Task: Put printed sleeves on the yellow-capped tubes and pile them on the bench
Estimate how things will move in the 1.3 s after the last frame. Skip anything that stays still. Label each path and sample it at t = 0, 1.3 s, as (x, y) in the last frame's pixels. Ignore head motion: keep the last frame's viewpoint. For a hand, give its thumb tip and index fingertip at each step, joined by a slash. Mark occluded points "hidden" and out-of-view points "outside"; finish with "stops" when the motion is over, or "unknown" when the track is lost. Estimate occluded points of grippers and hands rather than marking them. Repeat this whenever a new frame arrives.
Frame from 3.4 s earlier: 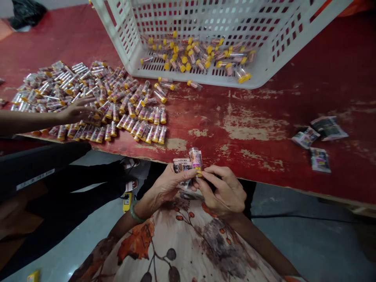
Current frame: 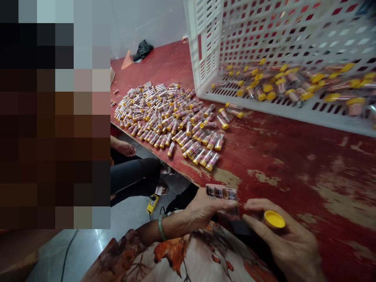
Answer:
stack of printed sleeves: (222, 195) (215, 185)
yellow-capped tube: (272, 222) (262, 209)
left hand: (240, 205)/(234, 199) (233, 194)/(220, 181)
right hand: (247, 216)/(252, 212) (241, 203)/(243, 200)

